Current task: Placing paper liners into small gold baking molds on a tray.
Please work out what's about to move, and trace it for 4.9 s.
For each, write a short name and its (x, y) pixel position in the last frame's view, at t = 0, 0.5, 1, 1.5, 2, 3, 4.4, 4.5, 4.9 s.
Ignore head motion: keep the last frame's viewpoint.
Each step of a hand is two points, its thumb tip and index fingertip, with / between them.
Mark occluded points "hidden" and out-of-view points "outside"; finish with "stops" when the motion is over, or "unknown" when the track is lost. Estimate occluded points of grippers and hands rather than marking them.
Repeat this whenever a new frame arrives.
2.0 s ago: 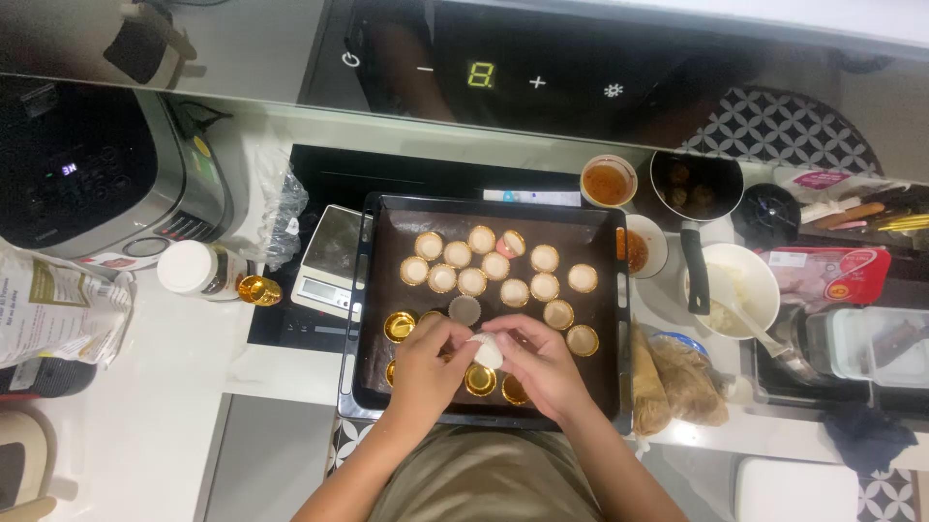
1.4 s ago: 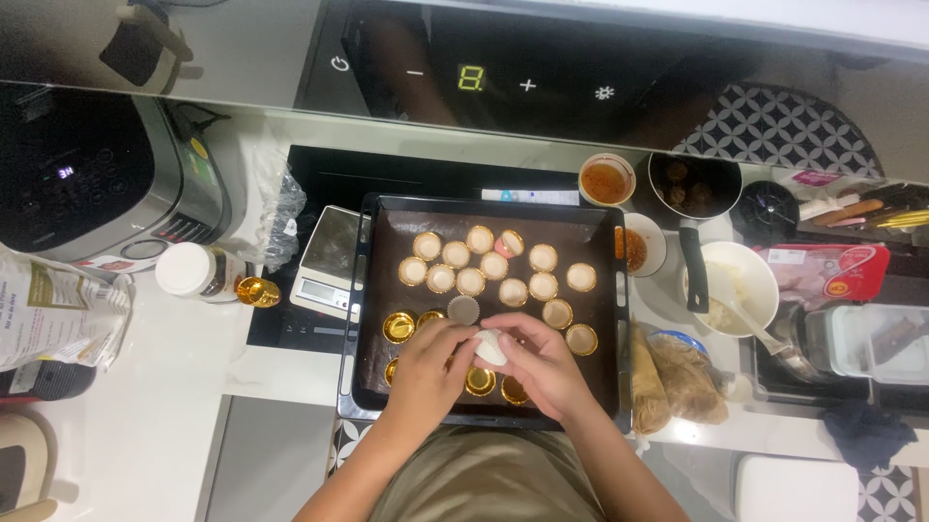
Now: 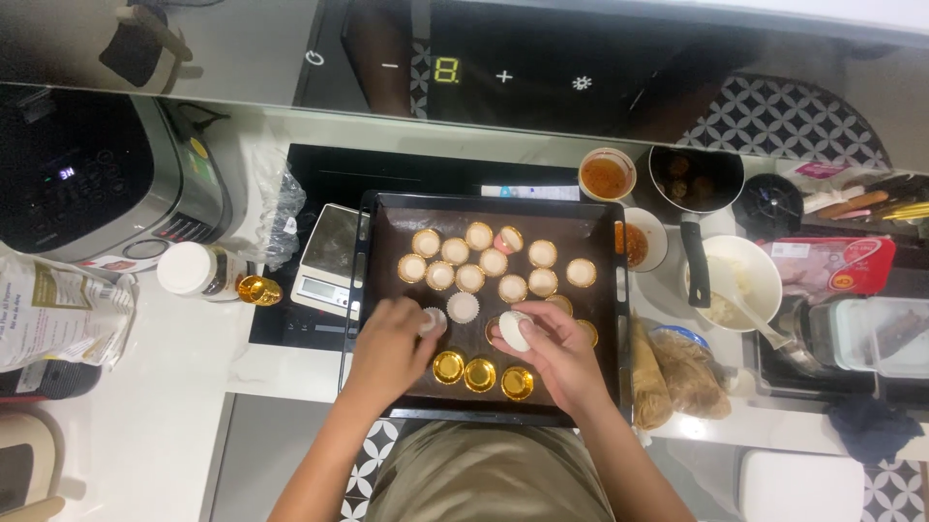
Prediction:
stack of white paper liners: (515, 331) (513, 331) (513, 331) (489, 349) (487, 353) (491, 356) (497, 333) stops
left hand: (439, 331)/(430, 321) (453, 352)/(437, 328) (485, 341)/(466, 314) (479, 343)/(466, 334) (474, 347)/(465, 343) (477, 351)/(469, 349) (385, 323)/(366, 313) (395, 323)/(367, 313) (417, 347)/(401, 333)
right hand: (527, 324)/(513, 310) (524, 324)/(511, 310) (528, 324)/(513, 309) (500, 344)/(483, 326) (498, 343)/(479, 328) (502, 345)/(478, 330) (517, 318)/(490, 313) stops

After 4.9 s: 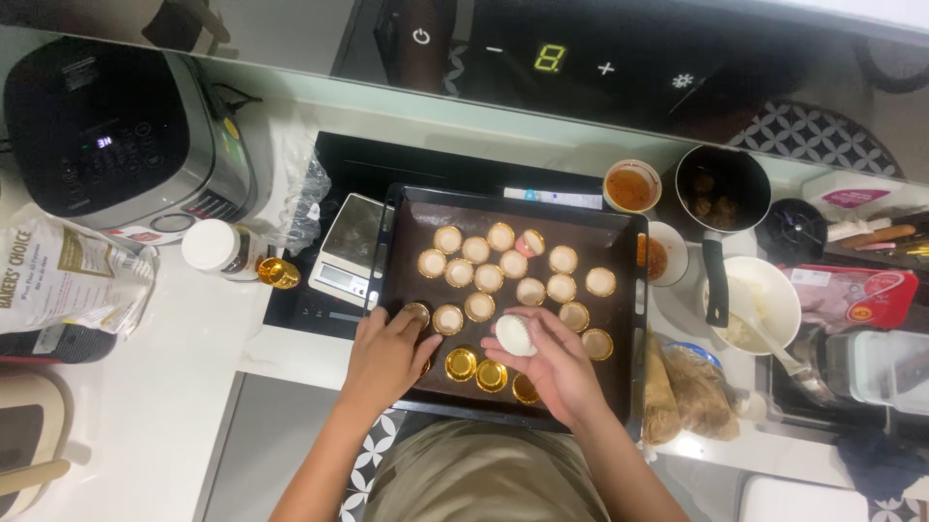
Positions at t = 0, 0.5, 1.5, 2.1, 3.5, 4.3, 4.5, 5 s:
stack of white paper liners: (514, 335) (500, 352) (505, 355) (507, 362) (504, 359) (515, 343) (514, 345) (491, 366)
left hand: (436, 338)/(421, 322) (488, 345)/(473, 340) (489, 348)/(484, 342) (492, 339)/(489, 326) (488, 343)/(487, 327) (417, 361)/(395, 355) (444, 399)/(424, 365) (481, 362)/(462, 337)
right hand: (537, 319)/(508, 313) (513, 336)/(488, 325) (525, 335)/(491, 328) (528, 338)/(490, 314) (520, 341)/(500, 332) (532, 325)/(503, 321) (533, 324)/(502, 323) (504, 352)/(482, 338)

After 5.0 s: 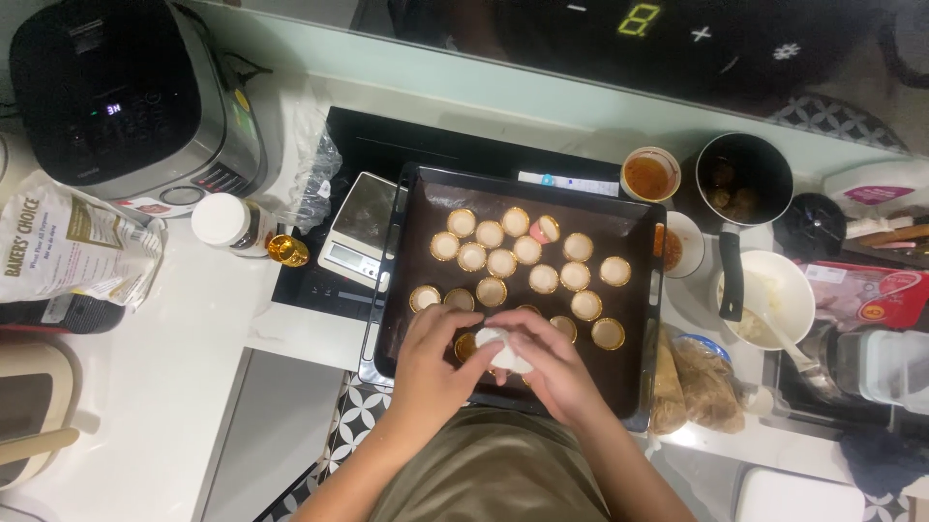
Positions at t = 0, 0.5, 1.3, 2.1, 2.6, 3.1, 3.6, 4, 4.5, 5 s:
stack of white paper liners: (502, 351) (517, 358) (544, 325) (549, 327) (548, 329) (551, 346) (559, 339) (562, 340) (567, 325) (605, 314)
white paper liner: hidden hidden hidden hidden hidden (521, 323) hidden hidden hidden (567, 326)
left hand: (493, 346)/(475, 321) (498, 345)/(495, 335) (471, 342)/(457, 323) (476, 367)/(478, 346) (484, 370)/(476, 344) (518, 315)/(511, 313) (550, 324)/(543, 316) (549, 323)/(550, 317) (550, 308)/(551, 288) (520, 315)/(505, 298)
right hand: (516, 337)/(493, 323) (529, 339)/(505, 327) (563, 308)/(543, 301) (570, 309)/(550, 304) (569, 309)/(547, 304) (559, 319)/(533, 318) (570, 322)/(550, 310) (579, 322)/(553, 309) (580, 311)/(558, 304) (628, 301)/(605, 294)

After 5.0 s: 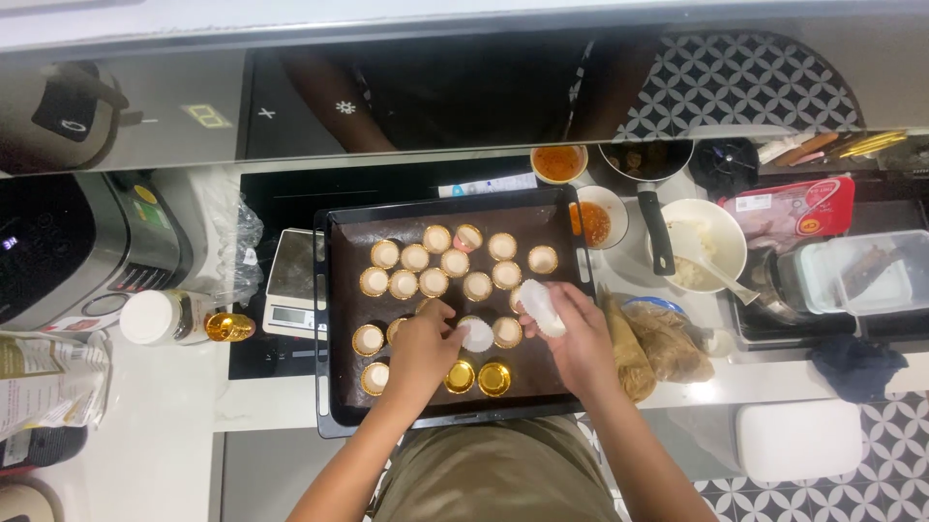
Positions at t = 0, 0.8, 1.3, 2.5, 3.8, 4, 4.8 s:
stack of white paper liners: (541, 307) (523, 325) (530, 337) (499, 369) (492, 367) (493, 369) (518, 333)
left hand: (466, 329)/(449, 316) (473, 328)/(468, 326) (454, 374)/(439, 374) (486, 362)/(476, 359) (477, 365)/(470, 358) (477, 365)/(473, 357) (490, 364)/(485, 351)
right hand: (558, 290)/(537, 288) (539, 302)/(515, 303) (531, 309)/(508, 315) (510, 335)/(484, 342) (501, 343)/(482, 349) (501, 341)/(482, 347) (538, 310)/(512, 312)

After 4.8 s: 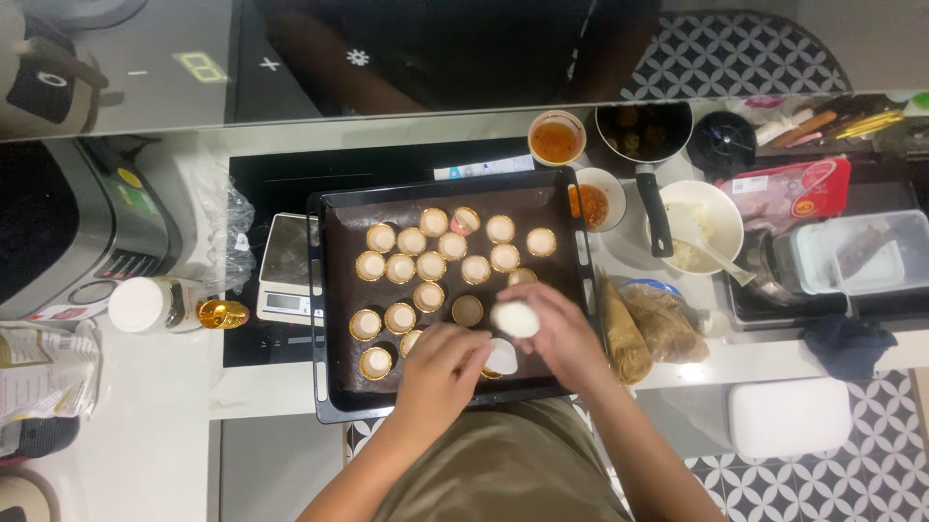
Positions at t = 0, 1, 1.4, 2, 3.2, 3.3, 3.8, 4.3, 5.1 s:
stack of white paper liners: (515, 318) (548, 369) (531, 368) (505, 366) (583, 393) (576, 396) (507, 372) (500, 323) (583, 361)
stack of gold molds: (222, 313) (222, 313) (222, 313) (205, 326) (533, 370) (526, 375) (452, 348) (448, 300) (539, 333)
white paper liner: (399, 318) (399, 318) (399, 318) (399, 318) (399, 318) (399, 318) (399, 318) (402, 287) (411, 288)
white paper liner: (364, 325) (364, 325) (364, 325) (364, 325) (386, 321) (386, 320) hidden hidden hidden
white paper liner: (374, 362) (374, 362) (374, 362) (374, 362) (394, 361) (396, 358) (401, 335) (392, 291) hidden
white paper liner: hidden (456, 358) (456, 358) (456, 358) (456, 358) (456, 358) (456, 358) (456, 358) (438, 330)
white paper liner: (499, 357) (495, 356) (486, 359) (455, 373) (455, 373) (455, 373) hidden hidden hidden
left hand: (488, 349)/(482, 335) (463, 279)/(471, 264) (455, 242)/(462, 232) (238, 340)/(216, 325) (400, 388)/(372, 313) (407, 380)/(365, 304) (424, 353)/(353, 280) (411, 319)/(355, 227) (427, 332)/(412, 308)
right hand: (535, 294)/(509, 296) (540, 382)/(525, 372) (513, 386)/(491, 360) (494, 372)/(492, 359) (557, 362)/(546, 346) (548, 364)/(539, 349) (483, 337)/(468, 327) (475, 288)/(475, 278) (573, 329)/(554, 308)

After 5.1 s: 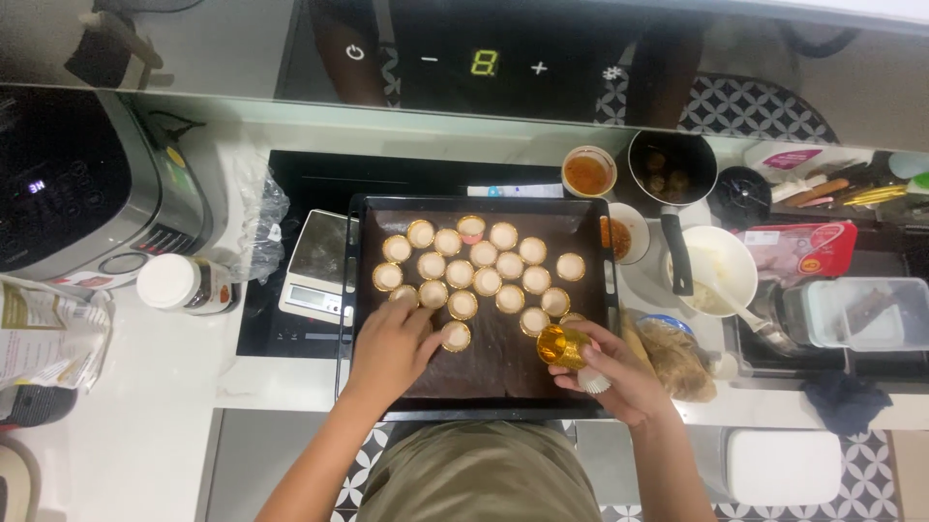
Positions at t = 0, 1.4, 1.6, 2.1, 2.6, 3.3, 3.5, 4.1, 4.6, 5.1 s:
stack of white paper liners: (592, 380) (553, 354) (543, 353) (536, 352) (517, 365) (527, 360) (522, 363) (563, 352) (552, 364) (572, 358)
stack of gold molds: (562, 347) (513, 353) (505, 356) (494, 355) (475, 372) (487, 364) (482, 369) (526, 350) (520, 363) (539, 352)
small gold mold: hidden hidden (464, 359) (412, 364) stops
small gold mold: hidden hidden (441, 364) (373, 374) stops
small gold mold: hidden hidden hidden hidden hidden hidden hidden hidden (488, 369) (486, 310)
left hand: (444, 338)/(432, 313) (486, 348)/(484, 338) (439, 359)/(440, 353) (367, 361)/(363, 355) (454, 373)/(444, 367) (394, 323)/(380, 322) (466, 384)/(452, 372) (445, 368)/(430, 365) (486, 361)/(485, 359) (508, 349)/(496, 338)
right hand: (586, 348)/(566, 327) (515, 370)/(504, 335) (507, 368)/(496, 340) (500, 365)/(489, 338) (480, 392)/(467, 353) (491, 381)/(479, 346) (486, 387)/(472, 350) (527, 368)/(519, 331) (515, 384)/(507, 346) (534, 375)/(528, 339)

